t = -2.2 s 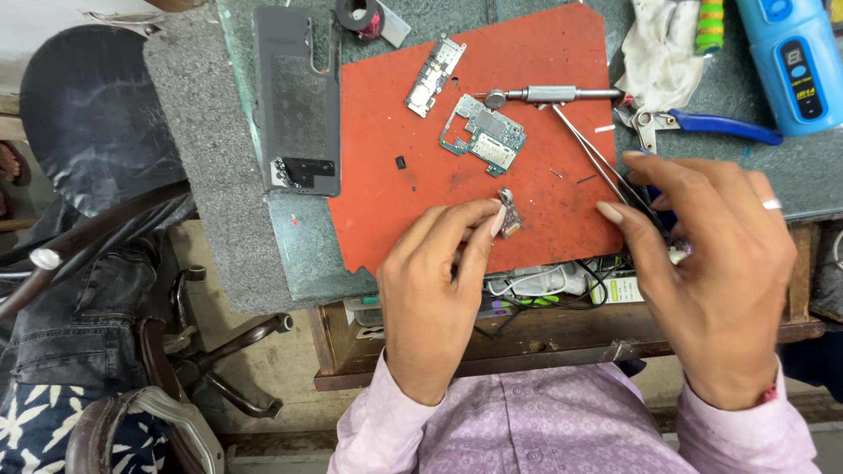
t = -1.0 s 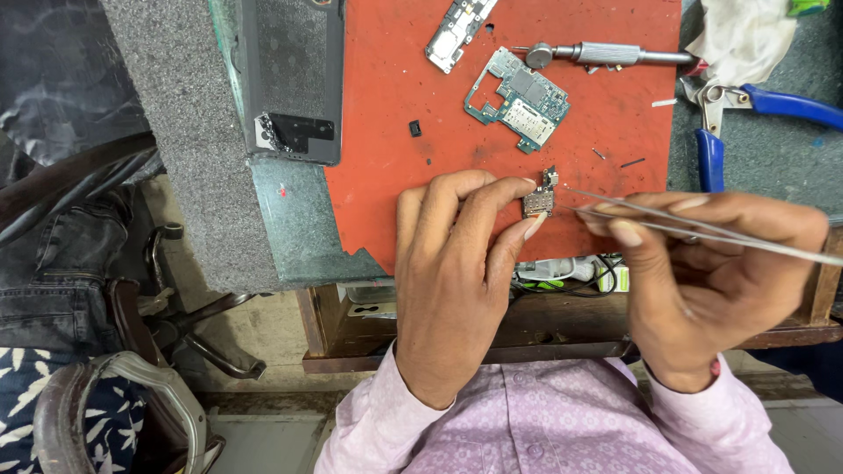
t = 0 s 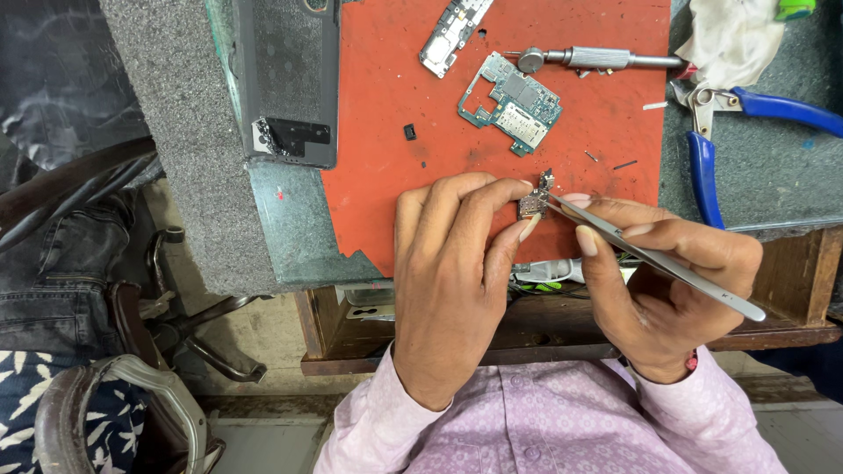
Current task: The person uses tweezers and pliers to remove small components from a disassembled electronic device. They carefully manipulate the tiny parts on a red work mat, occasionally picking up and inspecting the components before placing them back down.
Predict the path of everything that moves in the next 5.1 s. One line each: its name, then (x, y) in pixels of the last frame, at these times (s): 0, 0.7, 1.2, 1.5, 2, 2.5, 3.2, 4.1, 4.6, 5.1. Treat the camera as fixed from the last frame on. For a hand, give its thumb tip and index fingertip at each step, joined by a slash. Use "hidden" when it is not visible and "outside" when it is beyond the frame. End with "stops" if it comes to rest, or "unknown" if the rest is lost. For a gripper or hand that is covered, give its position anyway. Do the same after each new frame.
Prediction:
metal tweezers: (659, 259) (664, 225) (683, 227) (674, 227) (682, 214) (688, 229) (674, 250) (662, 240) (659, 235) (658, 243)
small circuit board with metal slot: (536, 200) (533, 199) (533, 198) (535, 199) (532, 211) (523, 237) (514, 247) stops
left hand: (524, 224)/(520, 186) (524, 223)/(517, 186) (524, 225)/(517, 182) (526, 224)/(518, 184) (523, 226)/(513, 208) (494, 236)/(503, 212) (487, 246)/(496, 228) (489, 254)/(498, 234) stops
right hand: (593, 227)/(644, 228) (586, 218)/(643, 192) (598, 210)/(664, 194) (596, 212)/(658, 197) (612, 210)/(668, 192) (626, 238)/(678, 217) (616, 244)/(660, 227) (611, 238)/(645, 226) stops

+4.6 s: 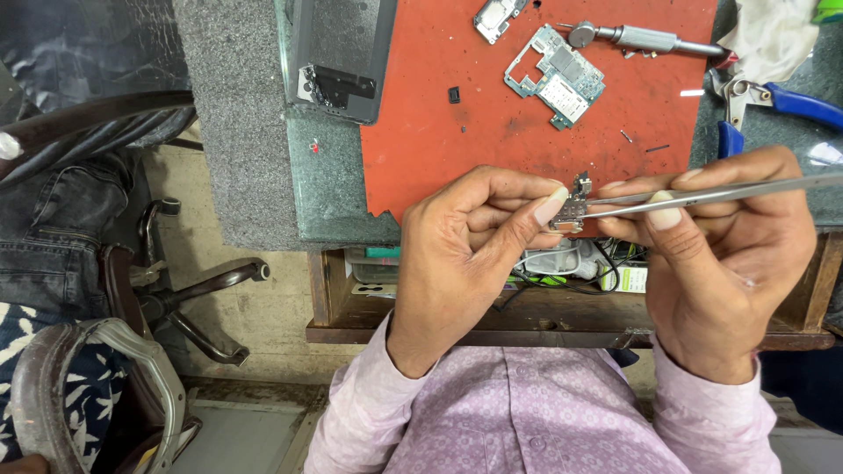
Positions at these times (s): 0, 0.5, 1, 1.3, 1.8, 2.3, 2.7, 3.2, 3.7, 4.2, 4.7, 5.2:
metal tweezers: (714, 196) (710, 206) (706, 203) (708, 214) (708, 211) (717, 214) (720, 228) (717, 228) (722, 219) (728, 245) (720, 239) (719, 226)
small circuit board with metal slot: (572, 208) (572, 208) (569, 217) (570, 215) (568, 226) (581, 215) (582, 211) (581, 216) (585, 218) (590, 226) (585, 232) (588, 238)
left hand: (541, 205)/(552, 190) (542, 208)/(550, 193) (540, 214)/(549, 196) (541, 214)/(549, 196) (537, 222)/(547, 204) (549, 217)/(567, 199) (548, 218)/(566, 202) (544, 223)/(564, 198) (545, 222)/(566, 199) (551, 232)/(570, 210) (543, 236)/(565, 214) (549, 242)/(569, 220)
right hand: (665, 196)/(698, 190) (665, 197)/(699, 193) (662, 202)/(695, 196) (663, 206)/(704, 199) (663, 208)/(703, 200) (675, 208)/(718, 198) (675, 210)/(721, 211) (672, 211)/(711, 209) (681, 214)/(713, 205) (684, 235)/(722, 229) (678, 233)/(715, 223) (688, 222)/(723, 206)

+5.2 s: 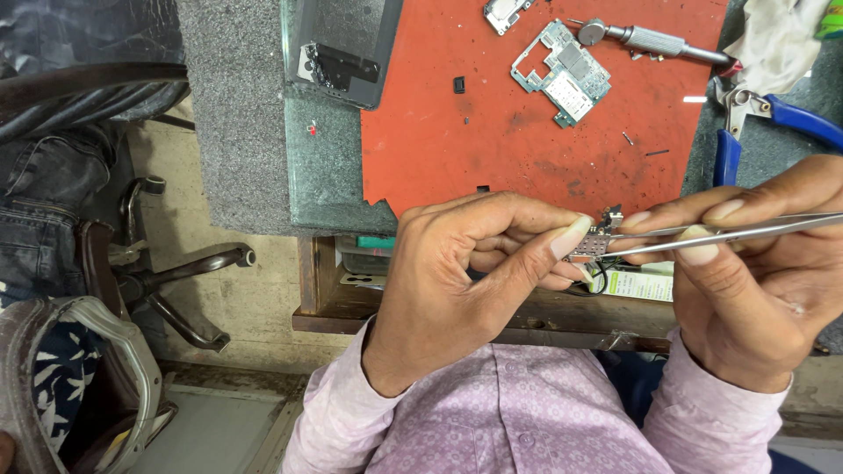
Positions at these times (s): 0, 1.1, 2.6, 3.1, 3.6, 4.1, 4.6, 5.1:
metal tweezers: (728, 236) (737, 291) (721, 261) (726, 260) (728, 248) (732, 253) (764, 137) (686, 115)
small circuit board with metal slot: (597, 238) (560, 228) (591, 241) (594, 246) (597, 244) (597, 236) (524, 199) (519, 219)
left hand: (557, 240)/(579, 219) (528, 209)/(550, 203) (552, 242)/(570, 221) (558, 247)/(573, 227) (561, 246)/(578, 226) (558, 237)/(573, 224) (488, 198)/(512, 188) (488, 217)/(513, 205)
right hand: (697, 229)/(734, 215) (700, 271)/(716, 265) (688, 242)/(708, 255) (685, 253)/(710, 252) (694, 244)/(711, 245) (689, 247)/(714, 250) (720, 184)/(726, 171) (683, 174)/(692, 154)

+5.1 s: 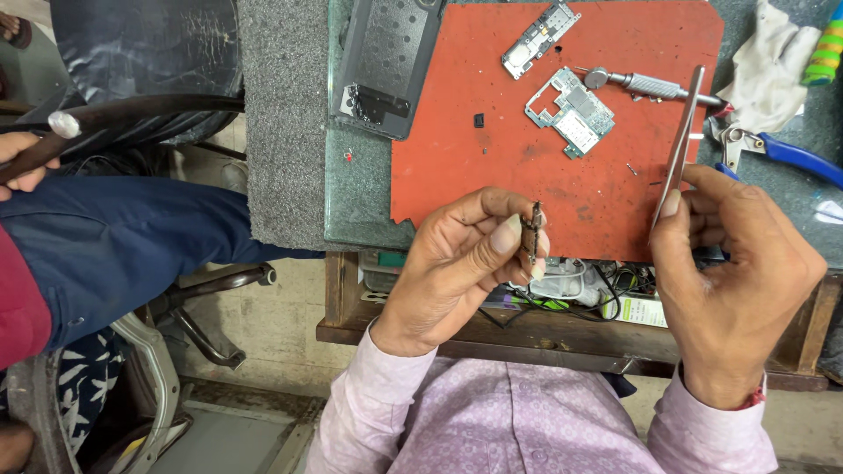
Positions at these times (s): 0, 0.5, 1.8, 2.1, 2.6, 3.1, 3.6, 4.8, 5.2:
metal tweezers: (678, 147) (668, 146) (695, 110) (687, 96) stops
silver precision screwdriver: (651, 87) (651, 87) (651, 87) (651, 87) (651, 87) (651, 87) (677, 54) (742, 20) (742, 20)
left hand: (505, 231)/(526, 221) (515, 238)/(523, 229) outside (59, 159)/(81, 160) (53, 193)/(75, 164) (60, 148)/(76, 164) (72, 170)/(94, 149) (78, 105)/(109, 135) (89, 102)/(101, 135)
right hand: (677, 198)/(685, 181) (678, 195)/(686, 177) (683, 178)/(694, 173) (629, 176)/(644, 161) (632, 168)/(637, 159) (691, 131)/(689, 120) (716, 62)/(689, 33) (695, 171)/(705, 147) (679, 154)/(688, 144)

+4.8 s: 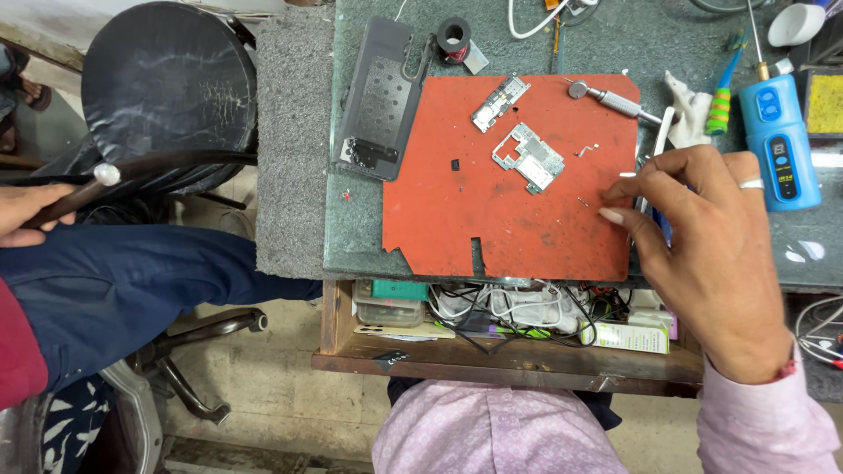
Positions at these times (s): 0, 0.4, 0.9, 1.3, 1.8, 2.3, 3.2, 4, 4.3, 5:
metal tweezers: (657, 155) (657, 155) (657, 155) (657, 155) (677, 170) (692, 190) (699, 240) (648, 231) stops
green phone motherboard: (531, 158) (531, 158) (531, 158) (531, 158) (531, 158) (572, 171) (566, 196) (561, 198) stops
left hand: (79, 173)/(105, 199) (91, 170)/(98, 199) (235, 335)/(239, 321) (346, 413)/(344, 417) (543, 217)/(535, 148) (568, 219)/(545, 147) (558, 238)/(539, 158) (547, 225)/(543, 159) (548, 226)/(546, 159) (549, 223)/(542, 152)
right hand: (611, 214)/(615, 196) (601, 201)/(605, 193) (625, 198)/(632, 186) (682, 184)/(678, 181) (638, 208)/(678, 166) (676, 237)/(716, 178) (644, 253)/(652, 234) (588, 226)/(606, 211) (585, 226)/(602, 211) (595, 222)/(608, 209)

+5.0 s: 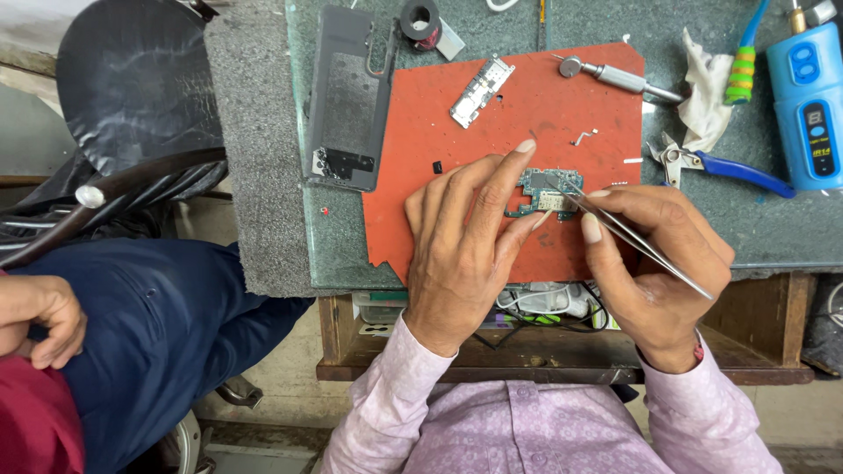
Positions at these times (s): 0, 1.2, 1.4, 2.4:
green phone motherboard: (547, 192) (554, 172) stops
left hand: (543, 217)/(524, 143) (522, 205)/(503, 158) (523, 205)/(507, 161) outside
right hand: (595, 213)/(608, 199) (600, 203)/(605, 194) (598, 201)/(603, 195) (605, 197)/(619, 181)

